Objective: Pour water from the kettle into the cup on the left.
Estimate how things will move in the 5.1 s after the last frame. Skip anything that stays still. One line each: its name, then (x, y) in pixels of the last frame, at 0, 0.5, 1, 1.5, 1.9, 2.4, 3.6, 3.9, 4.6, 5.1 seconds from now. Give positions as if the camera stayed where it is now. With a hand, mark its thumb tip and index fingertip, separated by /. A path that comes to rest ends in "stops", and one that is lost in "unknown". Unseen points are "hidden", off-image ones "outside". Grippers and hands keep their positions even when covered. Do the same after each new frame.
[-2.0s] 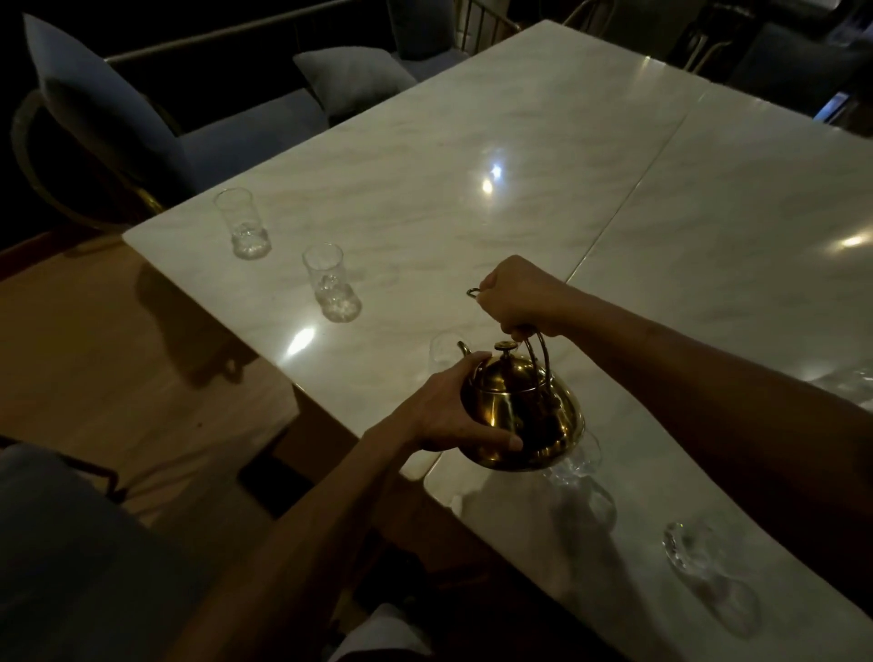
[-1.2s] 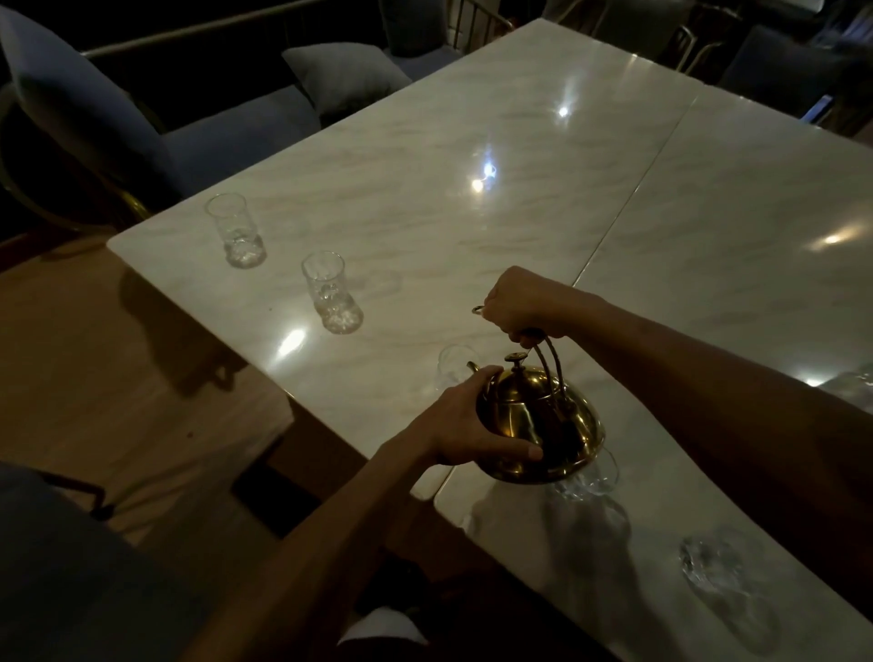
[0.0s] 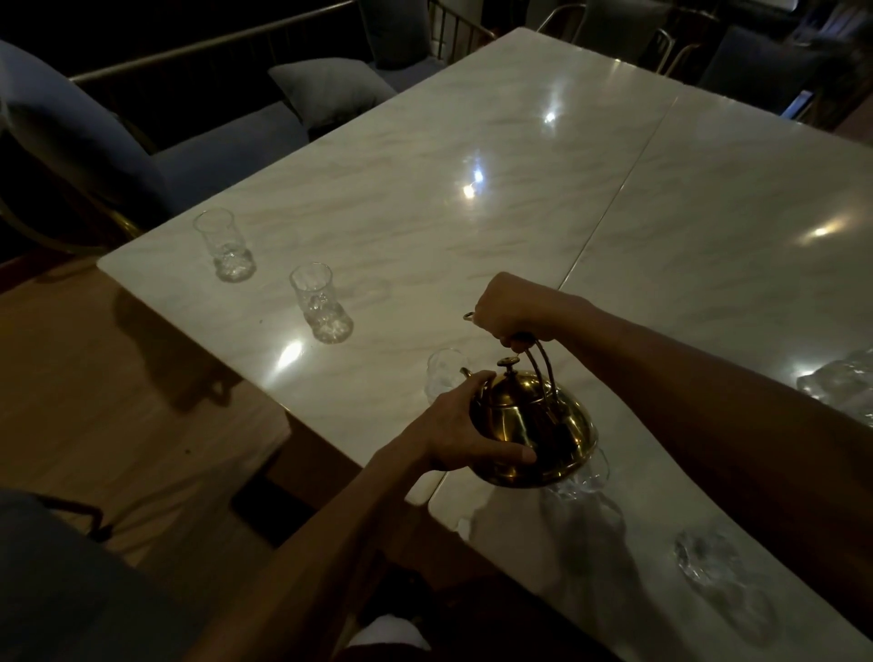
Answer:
brass kettle: (532, 429) (537, 427) (536, 428) (535, 427) (530, 429) (524, 405) (356, 283) (348, 277) stops
left hand: (521, 447)/(503, 376) (528, 445)/(500, 372) (527, 445)/(499, 371) (524, 446)/(500, 371) (526, 457)/(502, 372) (526, 445)/(496, 338) (353, 306)/(338, 253) (347, 298)/(330, 253) (341, 292)/(328, 255) (340, 285)/(332, 254)
right hand: (480, 322)/(481, 324) (482, 321)/(482, 322) (482, 321)/(484, 323) (480, 321)/(484, 323) (483, 317)/(489, 330) (491, 284)/(481, 287) (296, 202)/(310, 222) (289, 203)/(292, 205) (289, 201)/(294, 207) (289, 200)/(301, 211)

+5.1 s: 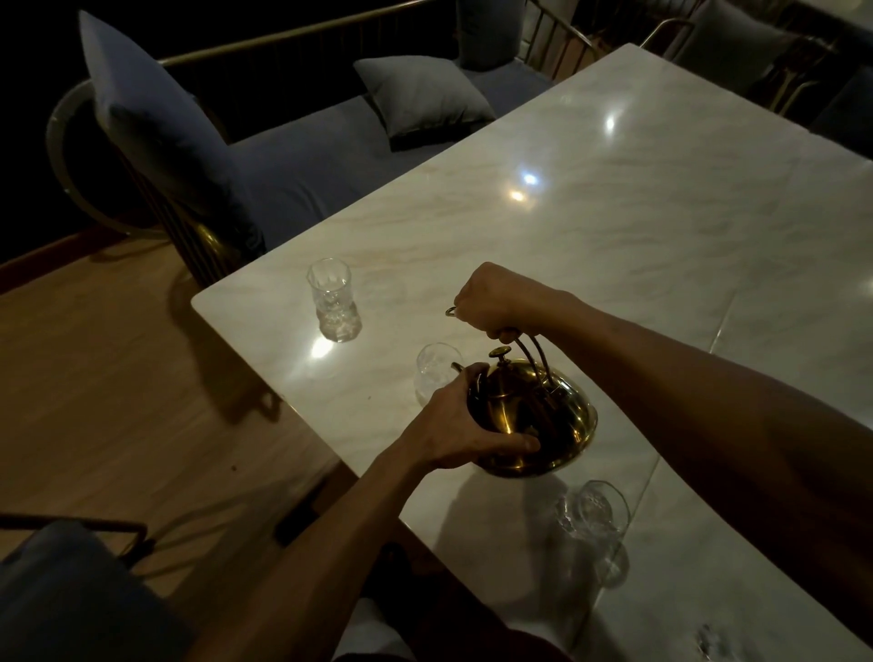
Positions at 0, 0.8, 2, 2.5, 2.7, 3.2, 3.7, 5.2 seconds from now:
brass kettle: (531, 418) (532, 417) (533, 422) (532, 421) (535, 418) (541, 421) (492, 366) (361, 296)
left hand: (528, 439)/(492, 367) (534, 439)/(495, 369) (529, 443)/(497, 370) (530, 444)/(495, 368) (535, 442)/(494, 363) (538, 456)/(509, 362) (489, 402)/(463, 303) (349, 303)/(343, 259)
right hand: (464, 310)/(467, 317) (462, 310)/(465, 314) (465, 310)/(471, 319) (467, 309)/(470, 314) (470, 305)/(473, 308) (492, 302)/(484, 301) (437, 233)/(433, 237) (310, 200)/(322, 210)

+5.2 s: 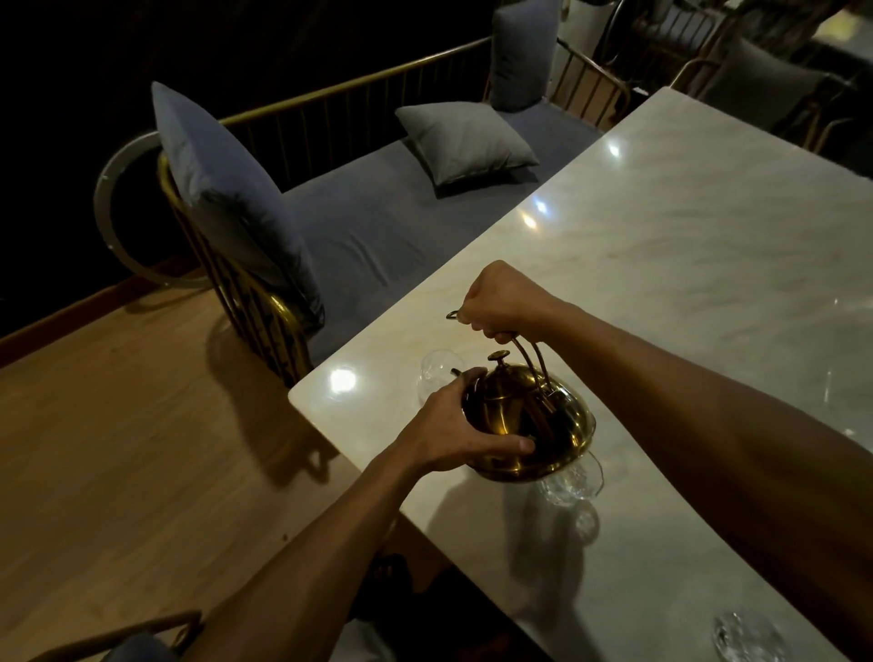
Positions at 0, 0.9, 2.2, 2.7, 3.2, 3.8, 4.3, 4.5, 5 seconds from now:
brass kettle: (527, 422) (528, 418) (532, 412) (534, 409) (533, 410) (530, 399) stops
left hand: (522, 437)/(487, 369) (524, 435)/(489, 371) (529, 428)/(493, 367) (529, 424)/(494, 363) (526, 426)/(494, 364) (533, 414)/(488, 358) (532, 403)/(486, 354) (530, 405)/(485, 354) (535, 412)/(488, 354)
right hand: (463, 314)/(469, 321) (459, 313)/(467, 319) (455, 311)/(470, 320) (454, 308)/(468, 317) (453, 311)/(467, 317) (442, 310)/(456, 313) (433, 309)/(444, 303) (437, 308)/(447, 307) (441, 306)/(452, 307)

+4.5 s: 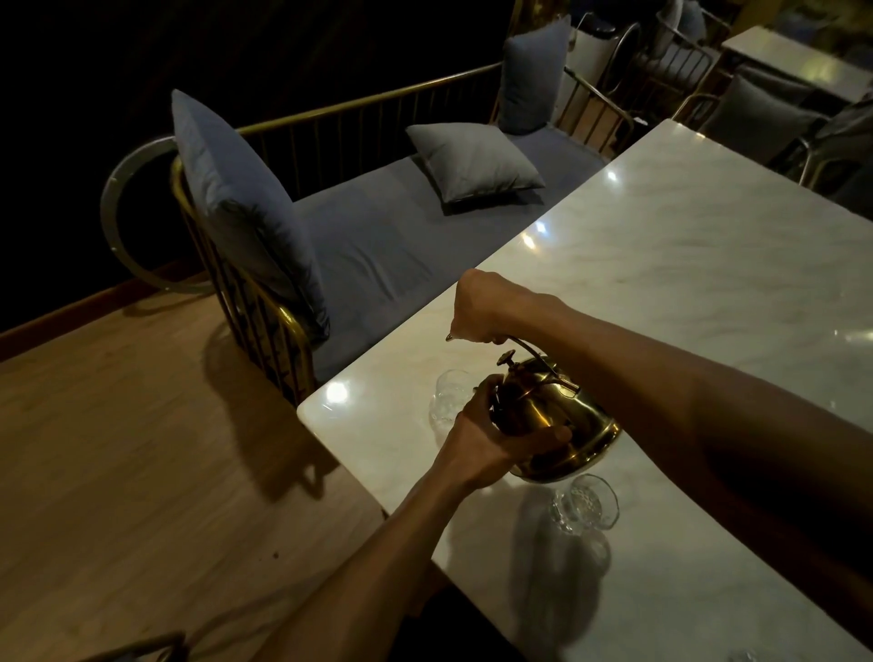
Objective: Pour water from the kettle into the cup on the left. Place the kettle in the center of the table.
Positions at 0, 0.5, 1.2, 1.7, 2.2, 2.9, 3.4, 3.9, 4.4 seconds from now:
brass kettle: (551, 418) (553, 421) (589, 448) (800, 501) outside outside outside outside outside
left hand: (557, 434)/(506, 378) (562, 441)/(510, 378) (592, 488)/(568, 388) (774, 546)/(767, 423) outside outside outside outside (846, 468)/(849, 348)
right hand: (461, 330)/(473, 330) (465, 328)/(478, 330) (564, 329)/(561, 326) outside/(845, 405) outside outside outside outside outside

